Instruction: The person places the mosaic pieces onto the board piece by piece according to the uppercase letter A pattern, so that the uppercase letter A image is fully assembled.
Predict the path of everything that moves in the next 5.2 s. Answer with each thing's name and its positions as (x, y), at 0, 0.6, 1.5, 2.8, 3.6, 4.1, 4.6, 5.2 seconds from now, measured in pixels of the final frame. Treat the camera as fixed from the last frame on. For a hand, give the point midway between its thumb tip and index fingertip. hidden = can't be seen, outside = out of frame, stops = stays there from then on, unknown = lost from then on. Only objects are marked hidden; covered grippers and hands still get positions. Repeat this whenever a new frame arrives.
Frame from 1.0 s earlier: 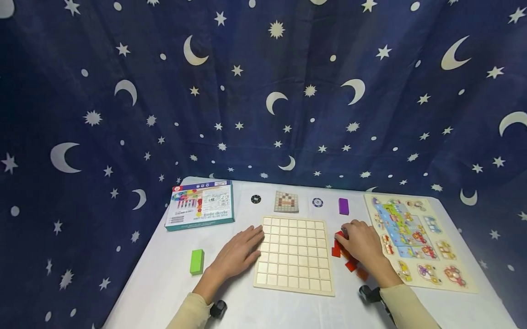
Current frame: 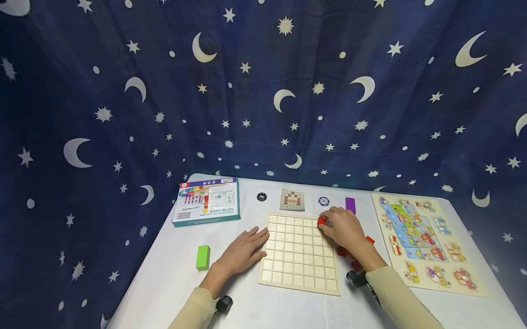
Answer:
red square mosaic tile: (322, 221) (300, 220) stops
red square mosaic tile: (370, 240) (370, 240) (370, 240) (370, 240) (370, 238) (352, 230) (316, 226) (309, 228)
right hand: (323, 224) (300, 223) (301, 223) (373, 243) (373, 243) (355, 234) (318, 228) (311, 230)

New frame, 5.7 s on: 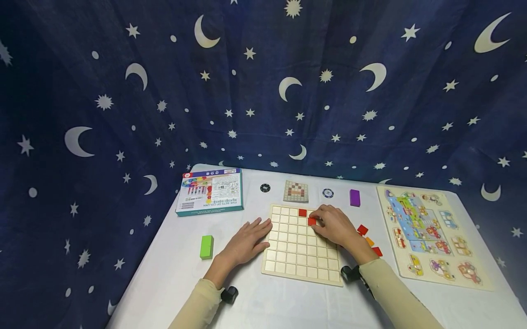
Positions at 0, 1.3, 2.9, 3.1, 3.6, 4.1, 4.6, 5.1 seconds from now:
red square mosaic tile: (362, 229) hidden (367, 226) (370, 226) (373, 228) (361, 224) (330, 222) (321, 228)
right hand: (314, 223) (349, 226) (370, 228) (372, 229) (376, 232) (363, 228) (332, 225) (323, 230)

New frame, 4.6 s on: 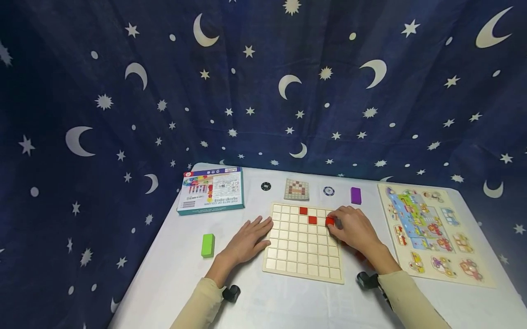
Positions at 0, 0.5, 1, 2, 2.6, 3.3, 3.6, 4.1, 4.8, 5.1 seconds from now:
red square mosaic tile: (330, 220) (322, 226) stops
red square mosaic tile: (367, 230) (367, 230) (367, 230) hidden (369, 227) (371, 228) (368, 227) (350, 225) (324, 232) (322, 236)
right hand: (333, 223) (324, 228) (324, 231) (360, 228) (370, 229) (372, 231) (370, 230) (352, 227) (325, 234) (323, 237)

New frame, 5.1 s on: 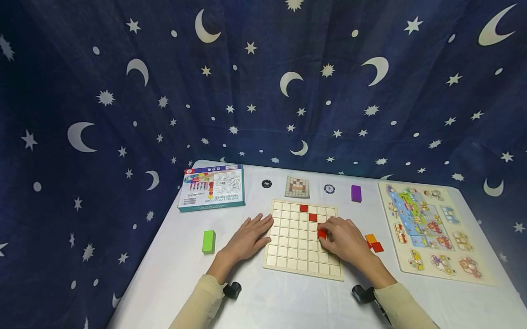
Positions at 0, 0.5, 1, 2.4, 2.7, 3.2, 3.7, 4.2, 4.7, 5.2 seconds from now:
red square mosaic tile: (377, 247) (377, 247) (377, 247) hidden hidden (378, 247) (379, 248) (379, 249) (379, 251) (361, 247)
right hand: (323, 234) (323, 236) (323, 236) (353, 240) (370, 245) (383, 252) (383, 257) (380, 257) (382, 256) (361, 249)

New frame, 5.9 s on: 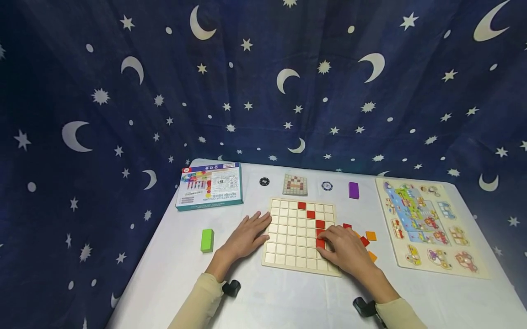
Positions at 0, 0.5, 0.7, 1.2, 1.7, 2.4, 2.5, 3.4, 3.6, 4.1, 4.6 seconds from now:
red square mosaic tile: (347, 227) (347, 227) (347, 227) (347, 227) (349, 226) (353, 225) (352, 224) (307, 211) (300, 211) (293, 212) (292, 212)
right hand: (321, 245) (325, 240) (332, 234) (348, 228) (350, 228) (355, 227) (354, 226) (308, 212) (300, 212) (292, 214) (292, 213)

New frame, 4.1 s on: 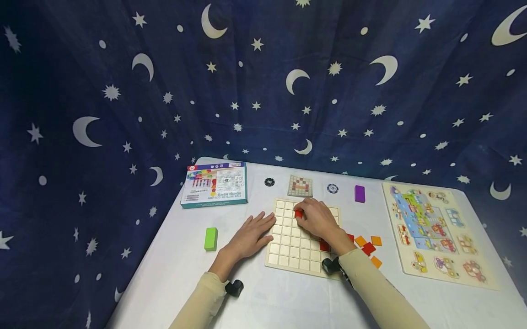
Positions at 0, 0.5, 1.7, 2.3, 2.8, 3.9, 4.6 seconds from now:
red square mosaic tile: (350, 239) (350, 239) (350, 239) (349, 236) (343, 230) (287, 219) (286, 220)
right hand: (297, 215) (297, 214) (346, 234) (349, 239) (343, 232) (286, 222) (285, 222)

